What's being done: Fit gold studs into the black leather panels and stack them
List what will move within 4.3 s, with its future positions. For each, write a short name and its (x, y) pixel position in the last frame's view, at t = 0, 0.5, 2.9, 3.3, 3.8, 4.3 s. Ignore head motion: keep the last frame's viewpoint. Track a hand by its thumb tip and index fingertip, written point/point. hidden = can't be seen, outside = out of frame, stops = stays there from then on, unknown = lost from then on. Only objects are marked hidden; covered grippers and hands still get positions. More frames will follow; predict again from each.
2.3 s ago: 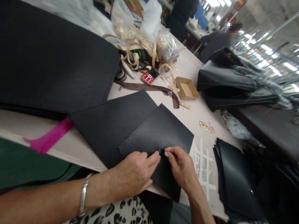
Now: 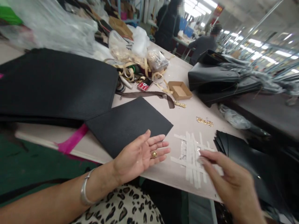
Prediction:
black leather panel: (128, 124) (128, 124) (157, 139) (152, 142) hidden hidden
left hand: (148, 131)/(165, 138) (129, 140)/(145, 139) (140, 158)/(162, 140) (141, 163)/(158, 150) unknown
right hand: (203, 162)/(201, 155) (141, 158)/(134, 157) (172, 134)/(171, 128) (201, 127)/(198, 123) (199, 120)/(196, 121) (198, 119)/(199, 122)

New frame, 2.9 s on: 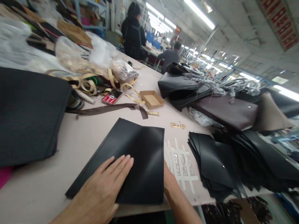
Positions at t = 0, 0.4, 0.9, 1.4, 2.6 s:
left hand: (109, 193)/(135, 162) (114, 196)/(133, 173) unknown
right hand: (146, 151)/(145, 144) (176, 134)/(174, 130) (174, 127)/(172, 127) (173, 126)/(175, 128) (133, 168)/(130, 173)

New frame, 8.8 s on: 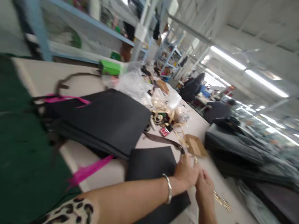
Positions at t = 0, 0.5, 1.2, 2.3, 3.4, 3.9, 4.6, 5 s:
strip of gold studs: (195, 162) (192, 177) (196, 172) (225, 206) (188, 181) (193, 174) (202, 206) outside
short piece of gold stud strip: hidden hidden hidden hidden (205, 170) (201, 165) stops
left hand: (202, 165)/(200, 161) (196, 167)/(196, 170) (196, 167)/(195, 173) (211, 201)/(210, 201) (200, 171)/(199, 179) (203, 176)/(202, 175) (209, 209)/(209, 198) outside

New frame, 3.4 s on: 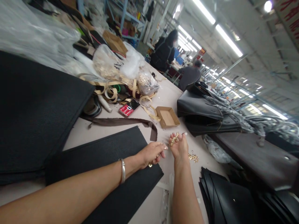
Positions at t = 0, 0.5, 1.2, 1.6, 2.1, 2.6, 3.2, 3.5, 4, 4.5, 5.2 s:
black leather panel: (103, 168) (103, 168) (103, 168) (103, 168) (103, 168) (103, 168) (103, 168) (103, 168) (103, 168) (103, 168) (108, 196)
strip of gold studs: (156, 159) (161, 151) (165, 191) outside outside outside outside outside outside outside outside
small gold stud: hidden hidden hidden hidden hidden hidden hidden hidden hidden (110, 221) (112, 185)
left hand: (168, 145)/(167, 152) (170, 149)/(170, 149) (171, 192)/(174, 174) outside/(153, 216) outside/(136, 215) outside/(131, 215) outside outside outside outside/(92, 213) outside/(69, 211)
right hand: (184, 133)/(178, 134) (175, 142)/(177, 137) (174, 207)/(173, 189) outside outside outside outside outside outside (112, 223)/(115, 212) (109, 188)/(116, 179)

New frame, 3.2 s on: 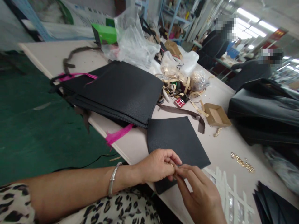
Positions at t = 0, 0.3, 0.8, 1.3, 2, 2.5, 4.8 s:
black leather panel: (175, 144) (175, 144) (175, 144) (175, 144) (175, 148) (179, 144) (184, 153)
strip of gold studs: (173, 166) (168, 165) (167, 166) (157, 164) (144, 146) (149, 164) (153, 155)
small gold stud: hidden hidden hidden (178, 162) (175, 144) (177, 144) hidden
left hand: (175, 172)/(180, 166) (170, 170)/(177, 164) (176, 173)/(176, 169) (169, 148)/(173, 150) (159, 150)/(159, 146) (173, 146)/(166, 149) (166, 176)/(180, 166)
right hand: (179, 174)/(174, 174) (174, 172)/(172, 170) (173, 180)/(168, 180) (181, 164)/(181, 160) (176, 145)/(176, 145) (174, 144)/(173, 145) (229, 154)/(232, 153)

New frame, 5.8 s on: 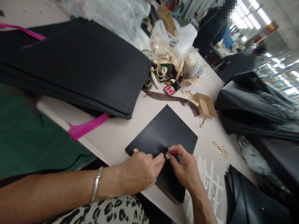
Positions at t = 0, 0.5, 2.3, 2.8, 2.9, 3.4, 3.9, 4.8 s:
black leather panel: (164, 146) (165, 144) outside outside outside outside hidden hidden
black leather panel: (91, 67) (91, 67) (91, 67) (91, 67) (91, 67) (91, 67) (91, 67) (83, 80)
strip of gold studs: (135, 151) (136, 152) hidden hidden (149, 151) (161, 154) (139, 164) (45, 128)
small gold stud: (166, 154) (167, 153) outside outside outside hidden hidden hidden
right hand: (170, 155)/(168, 153) (168, 153)/(167, 147) (234, 199)/(239, 187) (225, 152)/(220, 146) (219, 142)/(214, 136) (173, 157)/(168, 149) (142, 168)/(141, 172) (106, 92)/(105, 94)

